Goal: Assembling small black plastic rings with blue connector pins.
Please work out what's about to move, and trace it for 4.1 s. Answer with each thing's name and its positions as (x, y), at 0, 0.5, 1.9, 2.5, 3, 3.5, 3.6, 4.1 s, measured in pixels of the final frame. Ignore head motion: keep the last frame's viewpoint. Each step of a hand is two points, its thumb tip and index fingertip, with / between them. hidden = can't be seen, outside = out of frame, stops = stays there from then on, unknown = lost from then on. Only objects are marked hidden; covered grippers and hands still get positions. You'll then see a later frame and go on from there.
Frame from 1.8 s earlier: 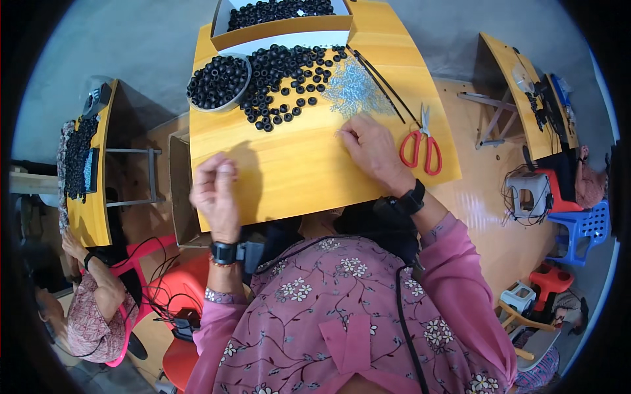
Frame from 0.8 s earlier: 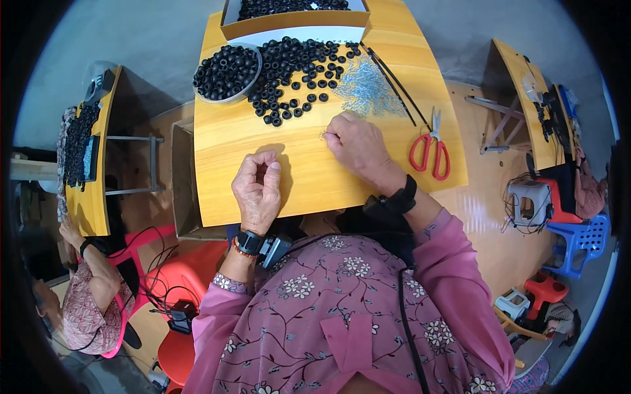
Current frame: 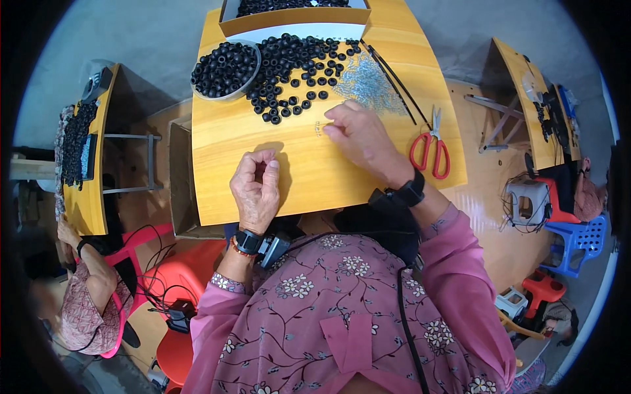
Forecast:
left hand: (273, 161)/(271, 157) (274, 161)/(272, 157) (274, 160)/(272, 158) (274, 161)/(272, 157) (310, 182)/(313, 162) (286, 163)/(285, 154) (270, 145)/(269, 139) (281, 118)/(276, 109)
right hand: (329, 129)/(334, 124) (341, 113)/(345, 113) (356, 116)/(352, 106) (372, 102)/(367, 97) (352, 137)/(353, 132) (357, 154)/(358, 149) (366, 150)/(367, 146) (361, 155)/(367, 151)

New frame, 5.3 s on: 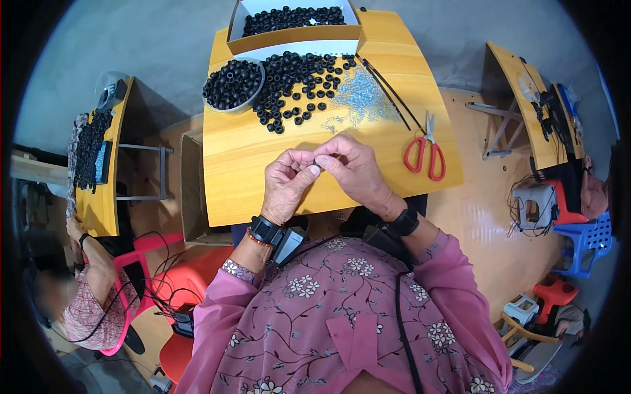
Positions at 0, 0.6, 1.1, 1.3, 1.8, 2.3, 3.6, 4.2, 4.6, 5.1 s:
black plastic ring: (315, 164) (314, 163) (310, 164) (313, 162) (316, 162) (318, 163) (320, 162) (312, 166) (319, 187) (315, 187)
small black plastic insert: hidden hidden hidden hidden hidden hidden hidden (344, 165) (348, 180) (339, 178)
left hand: (317, 168)/(314, 157) (315, 167)/(311, 159) (315, 168)/(312, 158) (316, 168)/(314, 160) (320, 168)/(318, 159) (320, 170)/(319, 159) (324, 169)/(323, 157) (314, 168)/(314, 159) (319, 190)/(318, 178) (316, 191)/(313, 178)
right hand: (320, 159)/(319, 157) (322, 164)/(316, 158) (320, 169)/(314, 162) (328, 149)/(320, 140) (309, 82)/(298, 70) (311, 103)/(297, 93) (294, 85)/(296, 82) (349, 163)/(338, 157) (355, 181)/(344, 173) (346, 181)/(333, 171)

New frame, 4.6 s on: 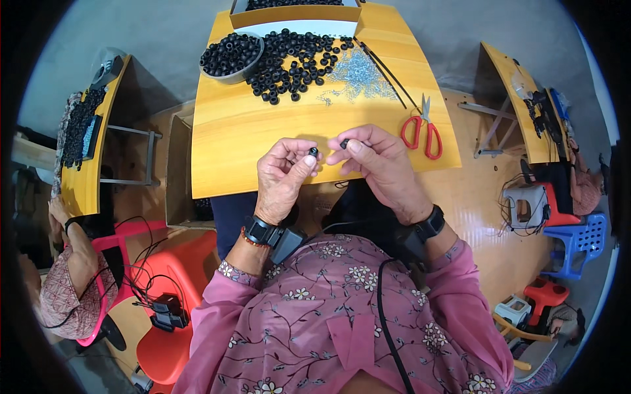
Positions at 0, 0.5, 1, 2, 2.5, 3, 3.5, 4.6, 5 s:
black plastic ring: (314, 152) (310, 151) (313, 153) (314, 152) (315, 153) (315, 155) (319, 157) (319, 162) (317, 164)
small black plastic insert: (345, 144) (336, 144) (327, 146) (323, 148) (320, 148) (317, 151) (321, 153) hidden hidden
right hand: (353, 144)/(342, 137) (343, 146)/(329, 136) (334, 149)/(327, 140) (329, 152)/(324, 147) (331, 153)/(326, 145) (328, 155)/(323, 151) (331, 157)/(329, 151) (329, 163)/(327, 156) (334, 165)/(326, 158)

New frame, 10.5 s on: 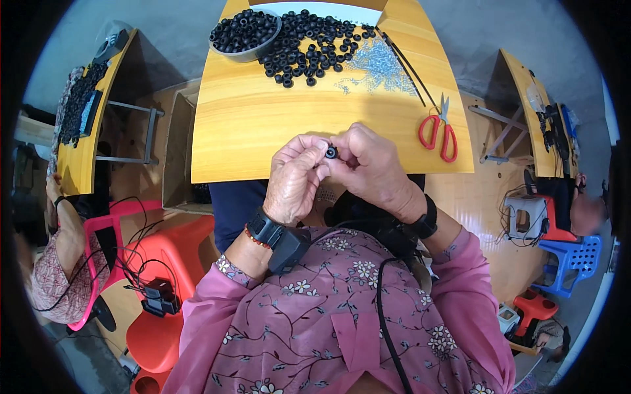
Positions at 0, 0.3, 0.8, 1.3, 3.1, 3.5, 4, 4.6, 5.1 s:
left hand: (322, 143)/(326, 139) (322, 148)/(325, 147) (324, 148)/(326, 148) (332, 153)/(326, 150) (315, 147)/(314, 149) (323, 147)/(323, 149) stops
right hand: (333, 163)/(344, 150) (333, 164)/(339, 152) (344, 152)/(341, 148) (342, 152)/(346, 157) (325, 170)/(338, 155) (329, 170)/(338, 152) (329, 173)/(344, 158) (331, 174)/(338, 159) (342, 158)/(339, 159)

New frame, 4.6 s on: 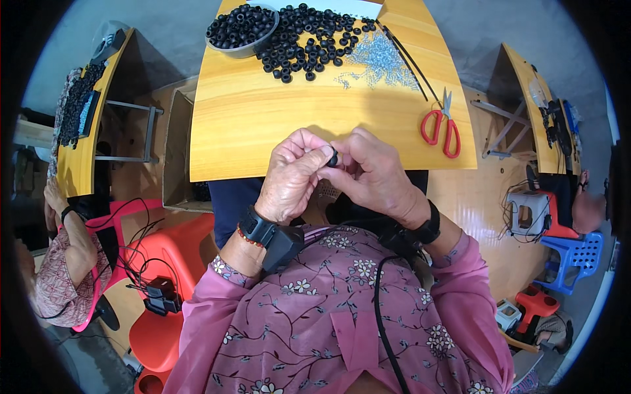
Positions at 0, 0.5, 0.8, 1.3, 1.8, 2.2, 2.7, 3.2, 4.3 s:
left hand: (326, 147)/(323, 147) (322, 144)/(322, 147) (318, 143)/(318, 146) (313, 140)/(315, 147) (318, 144)/(312, 149) (319, 141)/(314, 152) (320, 141)/(316, 149) (323, 143)/(316, 148) (313, 140)/(309, 148)
right hand: (331, 171)/(338, 156) (343, 154)/(340, 156) (345, 152)/(341, 153) (345, 151)/(342, 152) (341, 162)/(352, 157) (343, 161)/(352, 151) (344, 162)/(354, 152) (338, 155)/(344, 153) (324, 165)/(330, 151)

